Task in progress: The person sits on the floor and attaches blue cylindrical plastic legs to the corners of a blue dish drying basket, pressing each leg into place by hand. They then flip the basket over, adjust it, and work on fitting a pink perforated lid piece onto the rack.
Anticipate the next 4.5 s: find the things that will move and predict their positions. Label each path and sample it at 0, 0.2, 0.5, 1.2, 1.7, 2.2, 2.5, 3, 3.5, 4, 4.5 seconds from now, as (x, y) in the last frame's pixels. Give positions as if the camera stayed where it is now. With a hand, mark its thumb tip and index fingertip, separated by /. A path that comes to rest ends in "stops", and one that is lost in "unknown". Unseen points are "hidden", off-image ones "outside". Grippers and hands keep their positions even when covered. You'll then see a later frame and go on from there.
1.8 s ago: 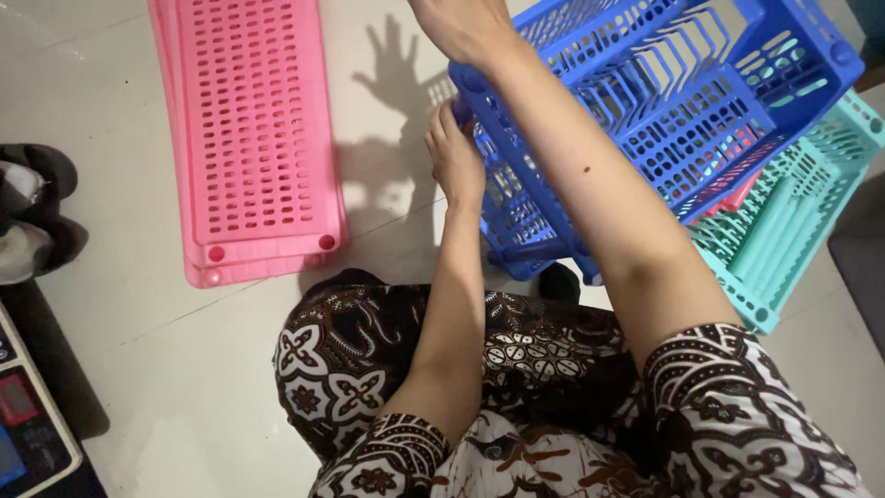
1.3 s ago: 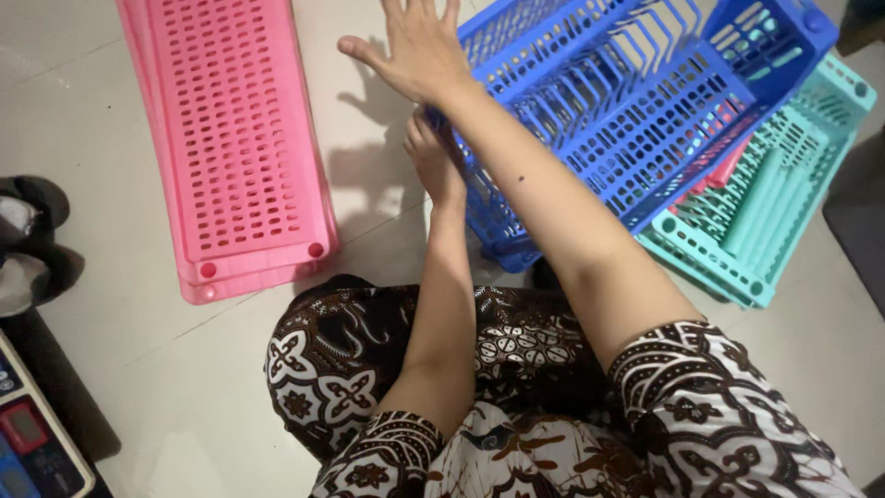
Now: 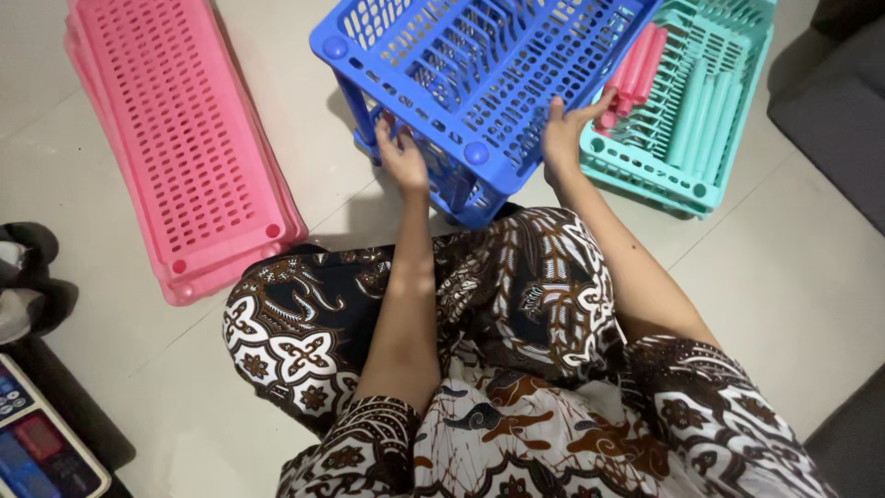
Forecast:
blue plastic dish rack: (491, 76) (481, 76) (456, 83) (458, 77) (458, 106) (474, 100) (474, 77) (467, 66) (489, 26) outside outside
left hand: (401, 126)/(384, 112) (387, 126)/(378, 111) (359, 113)/(336, 93) (369, 111)/(343, 89) (344, 79)/(316, 57) (295, 75)/(265, 71) (330, 116)/(293, 110) (345, 101)/(286, 118) (453, 109)/(422, 79) (485, 129)/(485, 115) (479, 121)/(479, 109)
right hand: (560, 102)/(614, 95) (530, 102)/(586, 94) (481, 120)/(531, 99) (475, 116)/(481, 86) (529, 77)/(532, 69) (489, 138)/(500, 129) (620, 83)/(646, 62) (608, 135)/(599, 138) (593, 118)/(611, 102) (589, 49)/(607, 34) outside

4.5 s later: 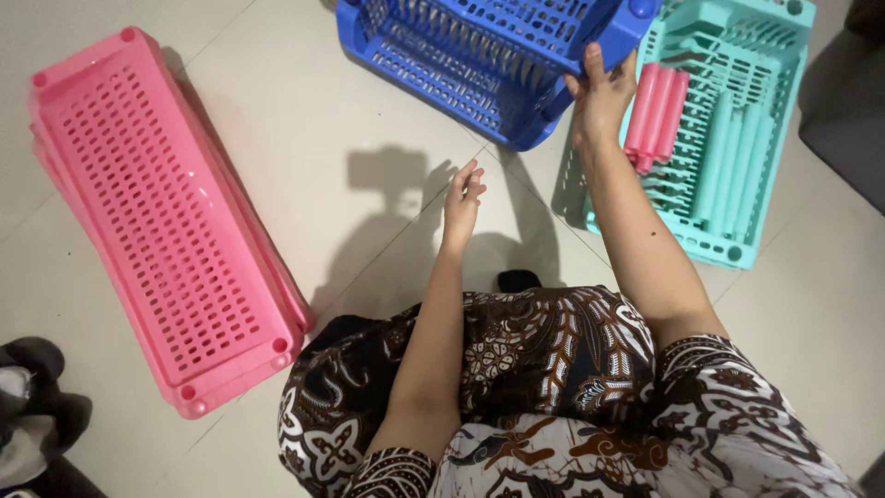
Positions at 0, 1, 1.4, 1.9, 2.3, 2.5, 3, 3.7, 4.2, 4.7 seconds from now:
blue plastic dish rack: (491, 44) (521, 15) (537, 71) stops
pink perforated tray: (163, 217) (163, 217) (163, 217) (163, 217) (163, 217) (163, 217) (163, 217) (163, 217) (202, 200) (245, 155)
left hand: (475, 177)/(474, 162) (469, 174)/(468, 159) (452, 181)/(450, 173) (434, 187)/(429, 182) (384, 172)/(378, 169) (390, 190)/(379, 189) (431, 173)/(420, 167) (361, 174)/(355, 163) (359, 167)/(353, 154) (377, 147)/(370, 130)
right hand: (593, 46)/(610, 30) outside (469, 156)/(463, 153) (435, 195)/(423, 191) (367, 188)/(363, 181) (369, 193)/(368, 191) (398, 166)/(398, 173) (318, 287)/(322, 281) (312, 252)/(320, 251) (390, 145)/(385, 142)

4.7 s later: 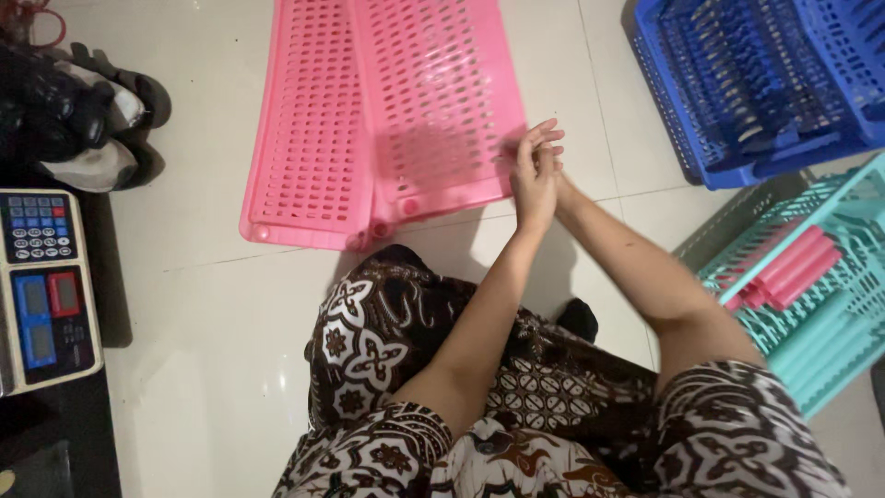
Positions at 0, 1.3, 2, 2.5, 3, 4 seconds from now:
pink perforated tray: (436, 83) (568, 174) (561, 170) (563, 176) (541, 223) (549, 268)
left hand: (545, 146)/(549, 126) (500, 212)/(484, 202) (491, 230)/(477, 222) (495, 227)/(472, 216) (511, 237)/(495, 218) (523, 278)/(523, 265)
right hand: (540, 142)/(538, 136) (606, 237)/(601, 234) (601, 244)/(603, 235) (604, 257)/(598, 248) (629, 278)/(626, 258) (683, 303)/(685, 294)

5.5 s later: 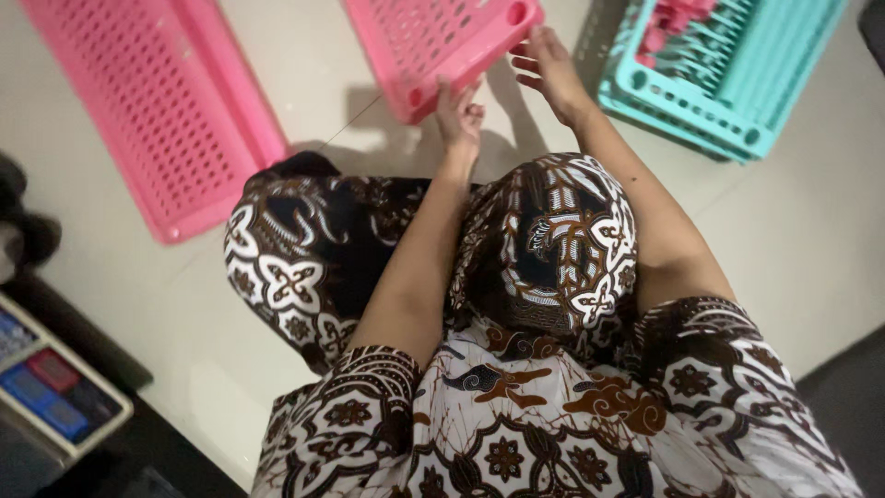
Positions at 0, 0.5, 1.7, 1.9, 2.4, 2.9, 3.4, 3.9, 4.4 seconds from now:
pink perforated tray: (436, 35) (474, 32) (476, 38) (477, 50) (486, 60) (481, 66) (474, 49) (453, 26) (453, 22)
left hand: (440, 78)/(460, 75) (466, 82)/(502, 85) (472, 92)/(466, 87) (474, 98)/(462, 94) (484, 109)/(473, 102) (492, 116)/(480, 107) (490, 122)/(482, 113) (501, 122)/(493, 117) (505, 118)/(498, 113)
right hand: (537, 32)/(531, 26) (489, 39)/(503, 2) (527, 121)/(520, 92) (566, 88)/(559, 71) (659, 67)/(664, 63) (642, 83)/(647, 78) (651, 84)/(670, 71) (645, 81)/(651, 75) (653, 84)/(660, 76)

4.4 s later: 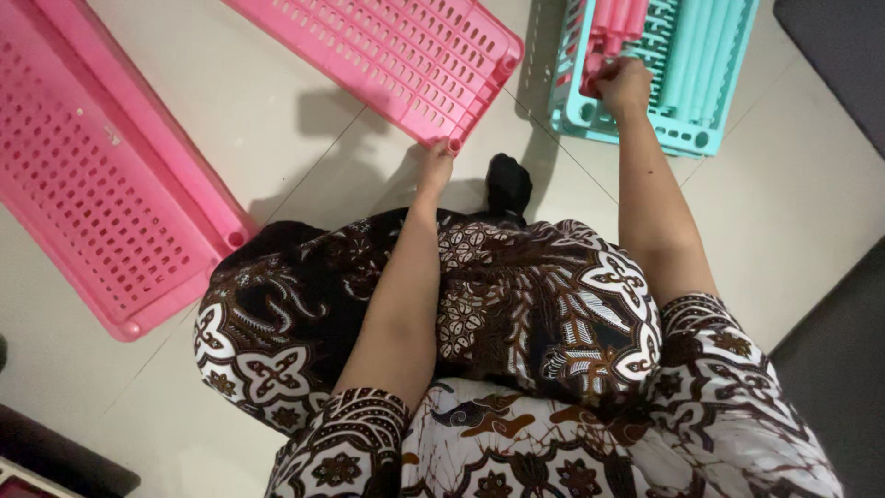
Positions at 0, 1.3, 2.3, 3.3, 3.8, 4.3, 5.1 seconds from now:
pink perforated tray: (387, 48) (446, 100) (454, 108) (450, 93) (434, 70) (433, 82) (433, 90)
small pink plastic foot cap: hidden (504, 135) (481, 136) hidden hidden hidden hidden
left hand: (457, 137)/(450, 131) (461, 181)/(461, 148) (461, 177)/(464, 145) (450, 181)/(464, 145) (467, 174)/(462, 143) (443, 146)/(417, 109) (460, 168)/(464, 143)
right hand: (598, 82)/(603, 74) (503, 141)/(508, 135) (486, 153)/(476, 130) (477, 155)/(481, 122) (477, 143)/(478, 127) (470, 144)/(472, 115) (467, 144)/(484, 120)

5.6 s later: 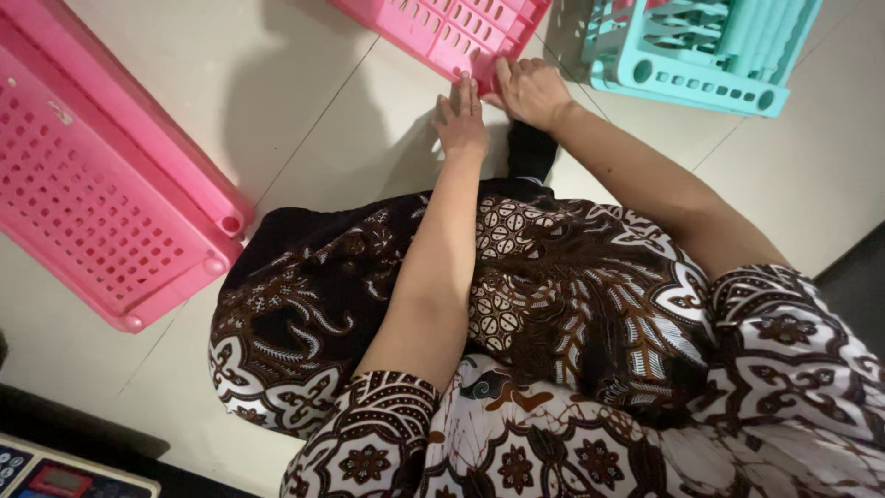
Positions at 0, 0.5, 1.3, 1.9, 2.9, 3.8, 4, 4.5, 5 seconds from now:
pink perforated tray: (445, 25) (447, 24) (443, 18) (435, 16) (449, 16) (445, 13) (443, 6) (440, 0) outside
left hand: (475, 125)/(473, 82) (473, 129)/(475, 79) (470, 129)/(475, 80) (462, 136)/(450, 81) (457, 130)/(455, 80) (459, 134)/(452, 80) (462, 137)/(452, 81) (462, 138)/(453, 80) (466, 144)/(453, 83)
right hand: (488, 97)/(506, 65) (502, 98)/(508, 73) (494, 100)/(511, 63) (475, 101)/(485, 68) (484, 106)/(479, 74) (475, 102)/(483, 72) (472, 105)/(482, 70) (477, 103)/(484, 70) (482, 107)/(480, 81)

